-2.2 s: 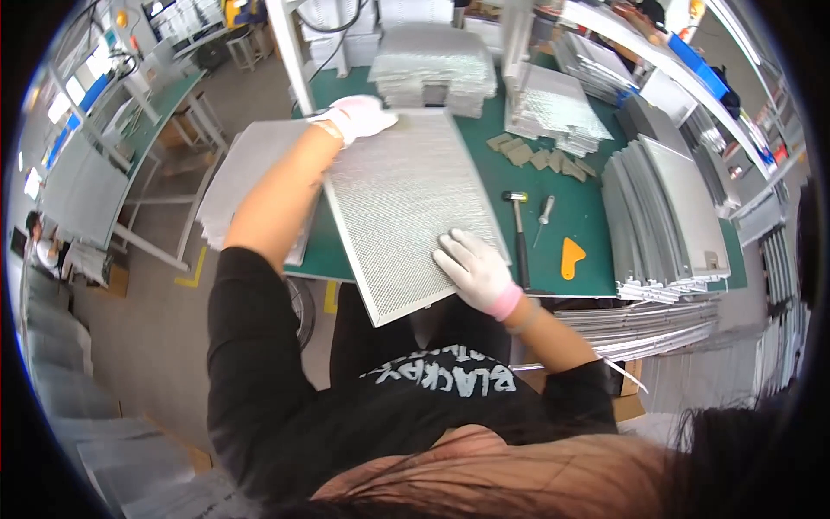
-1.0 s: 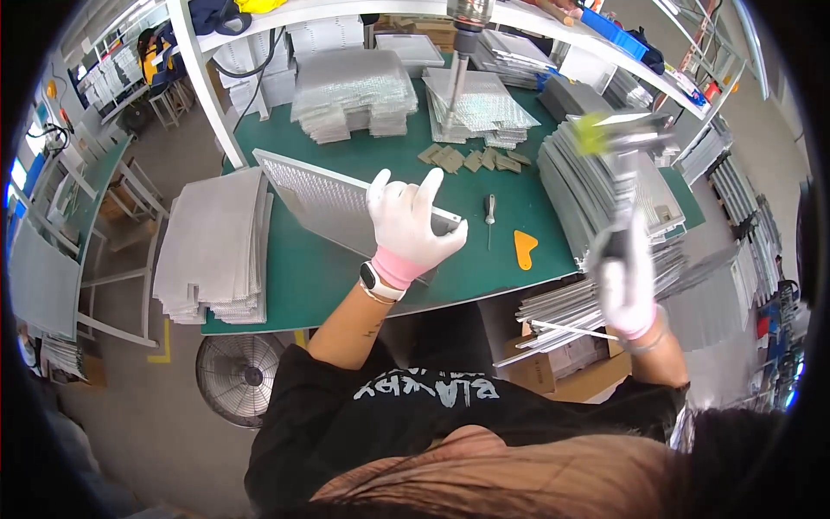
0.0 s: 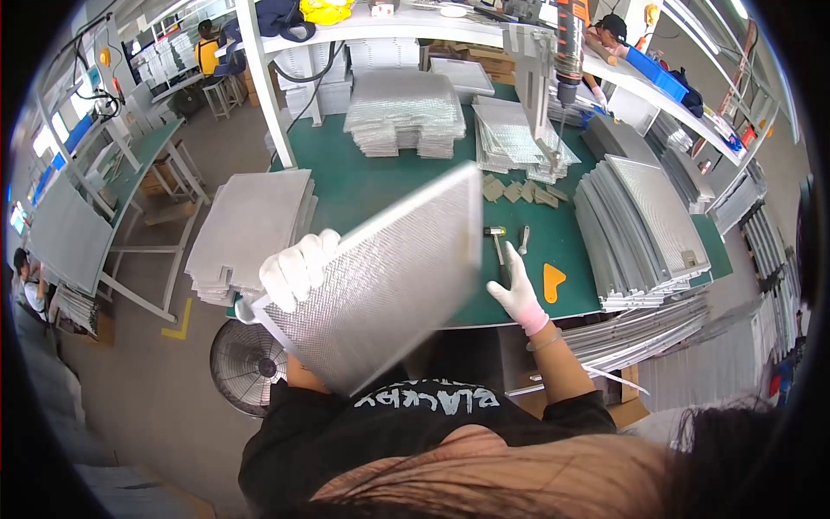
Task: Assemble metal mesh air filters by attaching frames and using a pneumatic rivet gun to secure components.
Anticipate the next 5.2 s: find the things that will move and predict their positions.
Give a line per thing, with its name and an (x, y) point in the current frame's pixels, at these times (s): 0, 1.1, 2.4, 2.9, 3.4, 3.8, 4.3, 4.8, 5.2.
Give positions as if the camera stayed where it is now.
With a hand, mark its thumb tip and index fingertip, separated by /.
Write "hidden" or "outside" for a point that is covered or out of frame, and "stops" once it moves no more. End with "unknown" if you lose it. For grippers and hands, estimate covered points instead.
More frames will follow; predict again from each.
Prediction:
framed metal mesh filter: (379, 279) (659, 216) stops
notched metal mesh sheet: (246, 231) (241, 202) (403, 258) (405, 256) (405, 256) (405, 256) hidden hidden hidden
notched metal mesh sheet: hidden hidden (397, 95) (385, 93) (416, 156) (409, 240) (409, 259) (410, 262) (411, 266)
left hand: (283, 318)/(321, 307) (212, 226)/(207, 242) (399, 285)/(384, 255) (400, 288)/(386, 256) (359, 235)/(368, 221) (368, 272)/(346, 247) (370, 276)/(349, 250) (368, 277)/(344, 251) (373, 285)/(368, 259)
right hand: (485, 285)/(503, 246) (691, 276)/(699, 271) (436, 199)/(442, 176) (429, 83)/(430, 71) (497, 168)/(492, 153) (470, 292)/(481, 267) (458, 296)/(459, 279) (454, 300)/(456, 285) (528, 159)/(542, 151)

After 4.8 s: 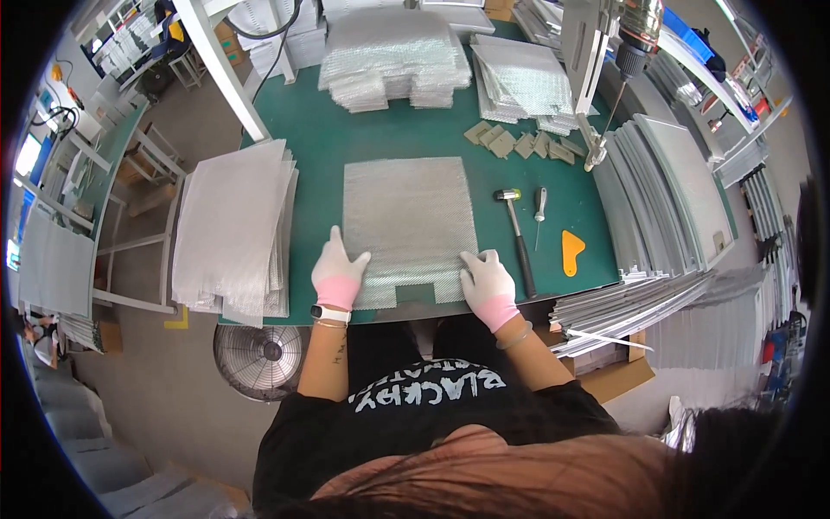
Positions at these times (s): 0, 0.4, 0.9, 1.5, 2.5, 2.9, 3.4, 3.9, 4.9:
notched metal mesh sheet: (525, 73) (534, 77) (533, 76) (397, 196) (416, 243) (416, 243) (416, 243) (413, 259) (413, 254)
small grey-green plastic latch: hidden hidden hidden hidden hidden (501, 143) (435, 344) (434, 347) (438, 341)
left hand: (366, 256)/(334, 228) (372, 264)/(363, 233) (367, 247)/(359, 238) (343, 266)/(339, 241) (375, 281)/(355, 241) (395, 304)/(374, 274) (402, 322)/(415, 323) (404, 335)/(417, 333) (405, 327)/(419, 324)
right hand: (464, 275)/(465, 256) (540, 107)/(556, 98) (571, 91)/(581, 90) (488, 263)/(516, 216) (481, 212)/(487, 211) (495, 154)/(506, 119) (440, 336)/(438, 330) (437, 338)/(432, 331) (449, 328)/(441, 325)

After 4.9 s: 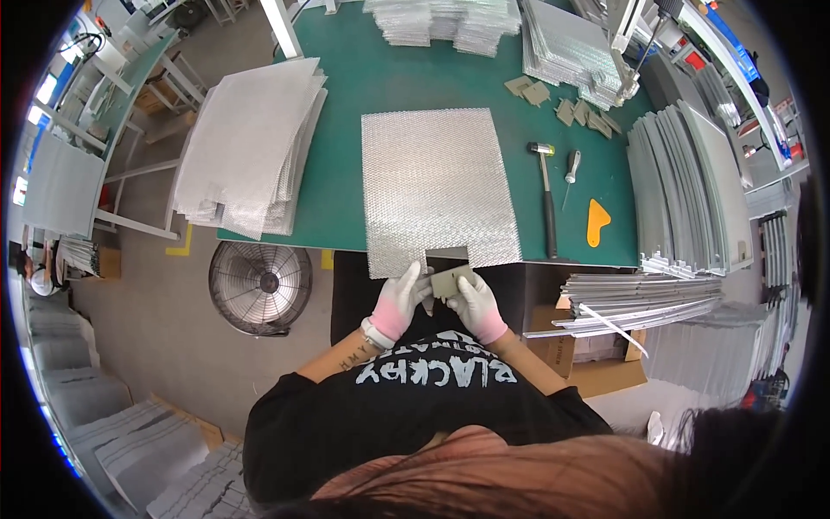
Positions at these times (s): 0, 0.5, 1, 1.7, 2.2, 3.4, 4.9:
notched metal mesh sheet: (437, 188) (438, 190) (438, 189) (455, 211) (459, 214) (467, 177) (467, 177)
small grey-green plastic latch: (450, 282) (449, 277) (454, 275) (491, 286) (500, 287) (460, 241) (460, 241)
aluminium frame strip: hidden hidden hidden hidden hidden (462, 319) (504, 219)
left hand: (414, 267)/(429, 268) (422, 266)/(435, 272) (428, 267)/(438, 270) (477, 271)/(490, 230) (476, 273)/(486, 235) (248, 227)/(291, 231) (487, 200)/(490, 199)
right hand: (460, 278)/(452, 273) (455, 271)/(451, 270) (473, 265)/(462, 268) (495, 274)/(481, 273) (485, 275)/(481, 273) (637, 336)/(630, 323) (504, 257)/(505, 228)

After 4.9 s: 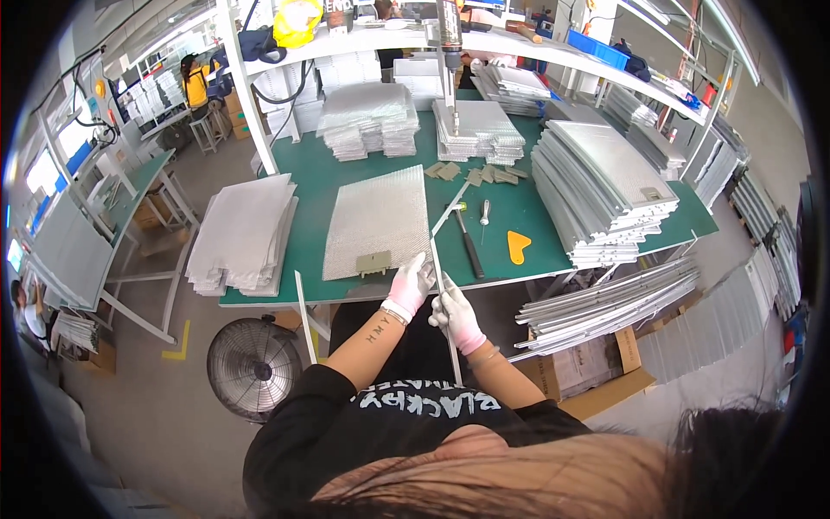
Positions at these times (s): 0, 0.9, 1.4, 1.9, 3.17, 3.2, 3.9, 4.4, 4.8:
notched metal mesh sheet: (379, 221) (379, 221) (371, 207) (338, 134) (368, 66) (370, 72) (376, 84) (376, 136) (373, 132)
small grey-green plastic latch: (373, 262) (373, 262) (381, 248) (359, 233) (372, 154) (372, 159) (379, 179) (383, 212) (379, 200)
aluminium frame strip: (437, 266) (444, 262) (454, 252) (454, 217) (470, 156) (472, 158) (480, 180) (473, 188) (473, 192)
left hand: (419, 255)/(423, 255) (412, 286)/(420, 274) (327, 259)/(328, 239) (299, 258)/(283, 240) (305, 168)/(295, 146) (306, 171)/(298, 151) (316, 199)/(312, 182) (329, 236)/(326, 218) (315, 207)/(307, 187)
right hand: (443, 293)/(441, 274) (425, 246)/(430, 254) (439, 237)/(439, 241) (441, 216)/(437, 204) (457, 158)/(459, 149) (456, 161)/(459, 157) (455, 182)/(466, 193) (452, 210)/(448, 197) (458, 179)/(471, 193)

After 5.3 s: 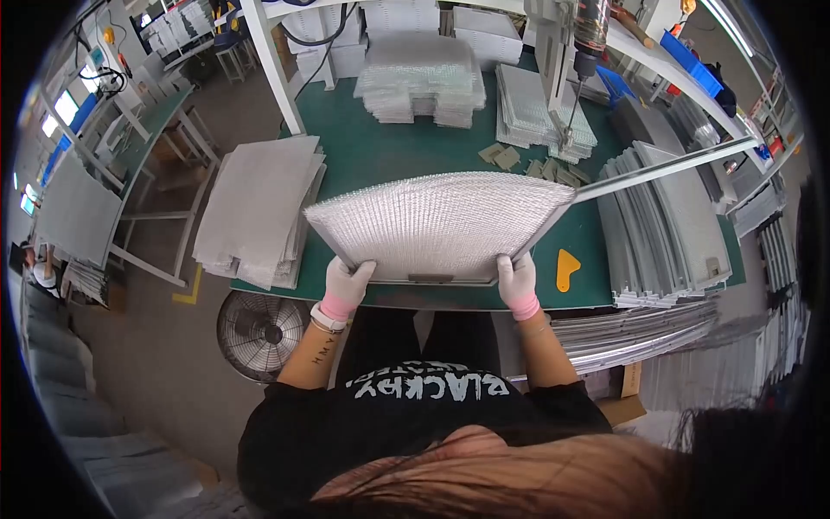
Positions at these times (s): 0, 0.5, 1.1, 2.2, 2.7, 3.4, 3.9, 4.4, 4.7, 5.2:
notched metal mesh sheet: (437, 227) (434, 228) (441, 354) (448, 345) (443, 346) (433, 227) (433, 223) (426, 227) (428, 220) (437, 218)
aluminium frame strip: (538, 234) (535, 237) (523, 315) (526, 302) (523, 299) (548, 219) (539, 223) (533, 221) (531, 224) (546, 216)
left hand: (371, 261)/(371, 248) (341, 224)/(343, 192) (408, 337)/(433, 309) (382, 350)/(406, 334) (369, 305)/(384, 290) (342, 234)/(340, 219) (342, 241)/(346, 215) (323, 222)/(323, 195) (321, 195)/(324, 186) (345, 183)/(347, 174)
right hand: (503, 254)/(502, 241) (543, 210)/(537, 184) (546, 394)/(551, 378) (558, 375)/(547, 363) (554, 362)/(555, 348) (544, 214)/(535, 208) (548, 200)/(540, 194) (536, 202)/(529, 197) (530, 198)/(527, 194) (531, 193)/(589, 175)

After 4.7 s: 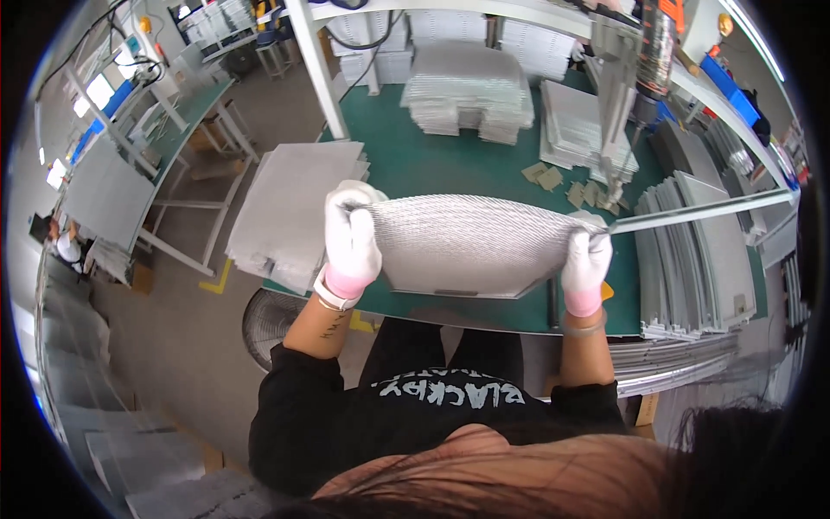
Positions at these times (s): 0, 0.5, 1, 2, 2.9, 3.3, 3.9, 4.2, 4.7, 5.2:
black-handled mallet: (552, 304) (552, 304) (552, 304) (552, 304) (552, 304) (552, 304) (558, 272) (626, 269) (605, 277) (656, 250)
notched metal mesh sheet: (469, 245) (478, 243) (475, 250) (461, 273) (461, 260) (460, 261) (428, 215) (443, 221) stops
small grey-green plastic latch: (456, 293) (471, 298) (472, 298) (463, 307) (451, 305) (455, 304) (405, 239) (383, 211) stops
aluminium frame strip: (571, 257) (585, 248) (519, 183) (462, 237) (448, 208) (453, 211) (433, 192) (458, 192) stops
left hand: (363, 214)/(366, 205) (385, 200)/(388, 191) (388, 223)/(388, 213) (398, 238)/(390, 211) (398, 209)/(372, 182) (394, 213)/(388, 192) (544, 241)/(556, 237) (554, 270)/(583, 216) (562, 248)/(570, 193) (558, 249)/(568, 199)
right hand: (570, 227)/(567, 223) (572, 223)/(630, 208) (597, 236)/(593, 198) (521, 256)/(495, 239) (501, 233)/(453, 201) (504, 228)/(460, 203) (554, 292)/(563, 273) (622, 317)/(638, 279) (630, 335)/(645, 284) (653, 315)/(671, 269)

